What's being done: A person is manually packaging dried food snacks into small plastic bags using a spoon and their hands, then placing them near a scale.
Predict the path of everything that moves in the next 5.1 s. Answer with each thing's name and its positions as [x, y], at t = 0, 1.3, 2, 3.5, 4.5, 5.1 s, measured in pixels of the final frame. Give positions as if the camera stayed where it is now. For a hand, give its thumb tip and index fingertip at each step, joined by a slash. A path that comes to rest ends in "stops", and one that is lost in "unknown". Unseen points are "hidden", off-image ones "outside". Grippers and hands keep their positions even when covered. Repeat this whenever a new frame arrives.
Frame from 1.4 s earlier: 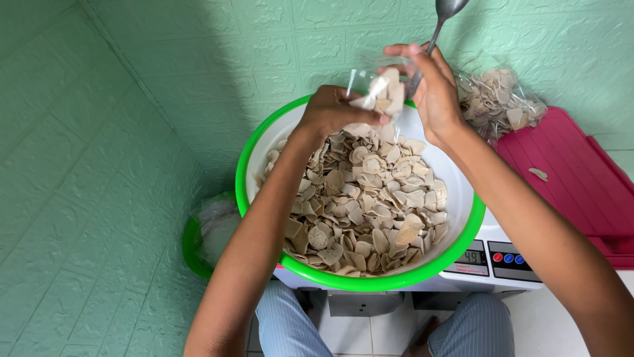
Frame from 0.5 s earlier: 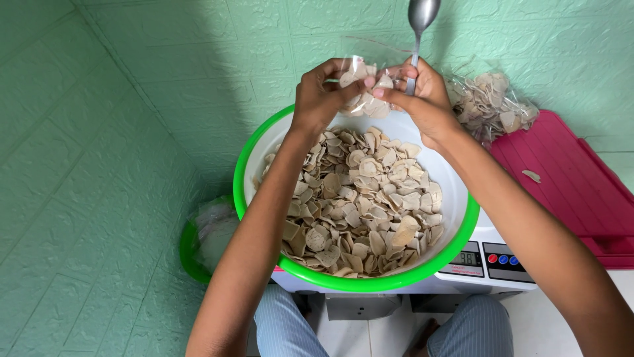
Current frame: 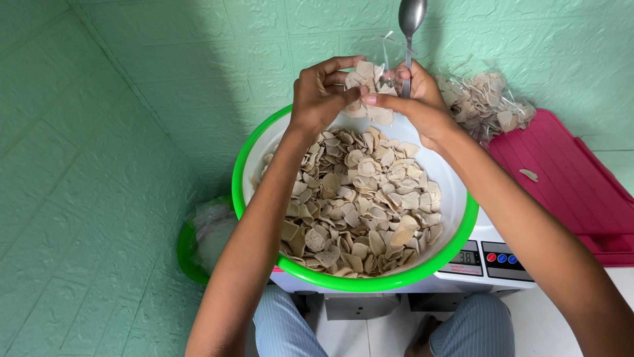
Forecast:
metal spoon: [409, 45] [420, 39] [439, 34] [560, 165] [537, 171] [538, 174]
small clear bag of crackers: [371, 87] [371, 87] [389, 87] [501, 188] stops
left hand: [362, 96]/[356, 70] [371, 95]/[362, 66] [373, 99]/[369, 55] [384, 82]/[400, 73] [381, 89]/[397, 83] [380, 90]/[398, 84]
right hand: [376, 102]/[388, 81] [386, 85]/[411, 78] [391, 81]/[407, 66] [563, 184]/[551, 190] [556, 193]/[542, 184] [556, 194]/[541, 187]

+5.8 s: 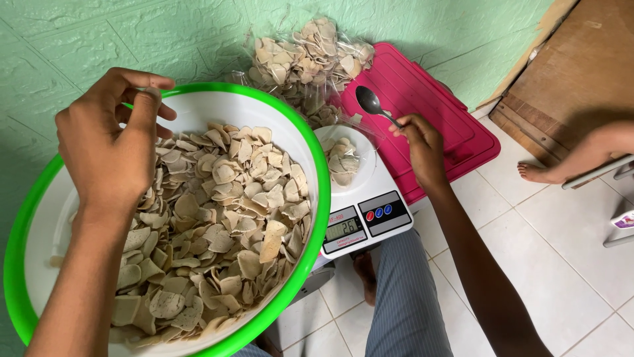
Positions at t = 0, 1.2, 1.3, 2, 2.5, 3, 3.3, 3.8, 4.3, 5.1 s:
metal spoon: [386, 115] [207, 176] [201, 180] [189, 170] [381, 95] [397, 116] [398, 109] [395, 89] [353, 119] [308, 126]
left hand: [144, 98]/[165, 86] [82, 88]/[96, 86] [79, 88]/[93, 86] [70, 86]/[86, 81] [95, 85]/[120, 77] [109, 92]/[134, 86] [110, 95]/[134, 87] [110, 89]/[138, 91] [90, 88]/[124, 89] [80, 86]/[112, 87]
right hand: [407, 128]/[394, 126] [221, 163]/[212, 167] [211, 163]/[209, 170] [211, 151]/[197, 164] [409, 81]/[395, 87] [422, 108]/[403, 111] [420, 99]/[410, 100] [421, 78]/[409, 83] [367, 120]/[362, 108] [343, 119]/[320, 115]

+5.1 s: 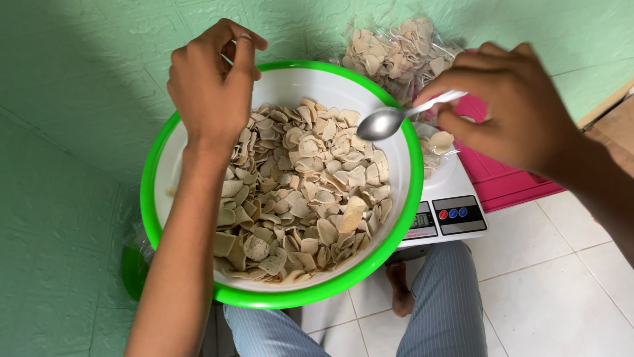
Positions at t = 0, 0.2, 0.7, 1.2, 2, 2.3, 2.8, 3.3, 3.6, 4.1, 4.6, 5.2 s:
metal spoon: [411, 111] [364, 143] [282, 148] [297, 146] [297, 147] [294, 145] [395, 90] [501, 105] [421, 123] [425, 111] [461, 45] [377, 45]
small clear bag of crackers: [436, 149] [436, 149] [436, 149] [436, 149] [436, 149] [436, 149] [436, 149] [436, 149] [436, 149] [429, 153] [443, 99] [392, 77]
left hand: [242, 43]/[261, 49] [240, 43]/[262, 48] [232, 42]/[253, 49] [226, 39]/[245, 49] [224, 41]/[245, 47] [229, 42]/[249, 49] [235, 41]/[256, 45] [239, 41]/[263, 48] stops
right hand: [447, 110]/[426, 103] [391, 136]/[371, 131] [301, 136]/[287, 140] [309, 136]/[315, 138] [313, 141]/[301, 144] [313, 136]/[298, 137] [415, 90]/[398, 83] [529, 109]/[517, 101] [454, 131]/[432, 114] [436, 134]/[449, 137] [471, 88]/[457, 66] [391, 81]/[398, 68]

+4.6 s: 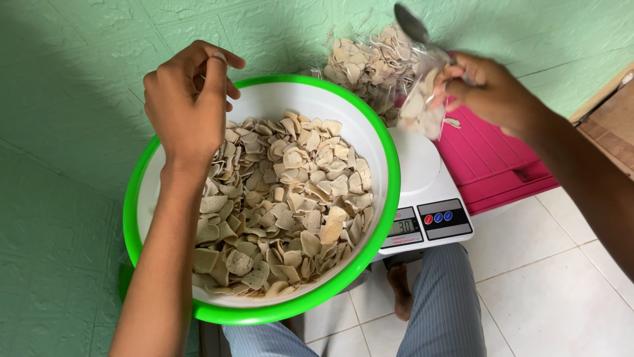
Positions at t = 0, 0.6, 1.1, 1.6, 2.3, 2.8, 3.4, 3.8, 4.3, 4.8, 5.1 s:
metal spoon: [436, 48] [355, 53] [357, 15] [217, 76] [215, 95] [217, 95] [231, 25] [289, 2] [235, 40] [232, 66] [251, 42]
small clear bag of crackers: [424, 101] [375, 81] [371, 71] stops
small clear plastic bag: hidden hidden hidden hidden hidden [133, 249] [168, 29] [186, 50] [174, 49] [152, 48] [157, 46]
left hand: [211, 65]/[239, 65] [211, 63]/[237, 66] [200, 61]/[227, 60] outside [195, 270]/[168, 270] [130, 258]/[102, 250] [141, 26]/outside [169, 42]/[94, 6] [154, 38]/[92, 9] [133, 47]/[95, 17] [124, 49]/[88, 20]
right hand: [449, 89]/[433, 69] [372, 86]/[377, 73] [367, 42]/[369, 33] [229, 88]/[244, 62] [233, 112]/[243, 86] [231, 112]/[247, 87] [228, 41]/[226, 43] [270, 32]/[268, 36] [261, 54]/[265, 70] [252, 71]/[253, 79] [277, 54]/[270, 58]

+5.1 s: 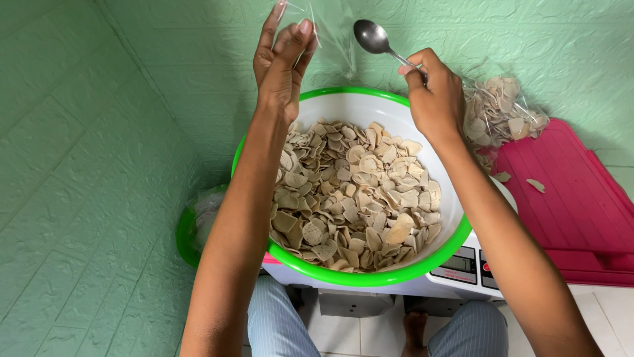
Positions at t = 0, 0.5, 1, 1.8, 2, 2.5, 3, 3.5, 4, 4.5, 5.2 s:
metal spoon: [395, 56] [386, 62] [374, 61] [343, 77] [344, 88] [348, 83] [344, 74] [350, 71] [396, 59] [379, 171] [355, 194]
small clear plastic bag: [322, 38] [321, 36] [360, 53] [327, 77] [318, 81] [310, 69] [323, 71] [320, 68] [293, 55] [304, 56] [318, 63]
left hand: [304, 33]/[280, 5] [306, 35]/[279, 9] [354, 71]/[321, 24] [307, 36]/[320, 21] [287, 41]/[299, 44] [268, 44]/[291, 38] [287, 37]/[318, 30] [280, 44]/[314, 36] [233, 51]/[270, 18] [243, 49]/[284, 24] [259, 49]/[297, 35]
right hand: [414, 72]/[405, 73] [407, 72]/[395, 78] [390, 77]/[383, 65] [376, 90]/[356, 80] [374, 99]/[352, 94] [377, 89]/[351, 71] [380, 92]/[354, 76] [381, 89]/[362, 71] [416, 76]/[397, 75] [391, 169]/[388, 171] [359, 202]/[355, 199]

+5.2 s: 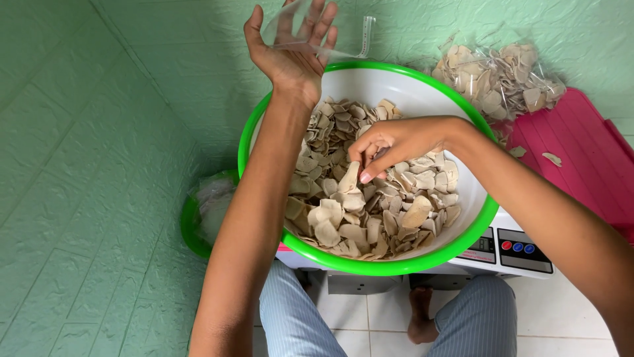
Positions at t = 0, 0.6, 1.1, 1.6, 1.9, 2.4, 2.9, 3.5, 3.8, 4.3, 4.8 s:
metal spoon: [365, 174] [409, 122] [401, 15] [438, 66] [431, 148] [387, 177] [394, 192] [401, 192] [435, 101] [402, 12] [404, 174]
small clear plastic bag: [319, 30] [324, 32] [332, 30] [320, 34] [323, 35] [321, 39] [321, 39] [323, 43] [332, 43] [336, 39] [315, 35]
left hand: [253, 15]/outside [258, 12]/outside [276, 15]/outside [258, 39]/[287, 22] [261, 37]/[289, 19] [261, 38]/[289, 22] [261, 39]/[289, 22] [268, 38]/[300, 21] [271, 37]/[309, 17] [281, 38]/[324, 27] [264, 48]/[294, 24]
right hand: [369, 181]/[365, 179] [431, 116]/[414, 117] [428, 17]/[414, 16] [472, 85]/[452, 92] [439, 148]/[442, 145] [398, 177]/[401, 178] [395, 204]/[396, 203] [417, 188]/[416, 186] [469, 93]/[459, 97] [428, 6]/[417, 3] [416, 168]/[410, 171]

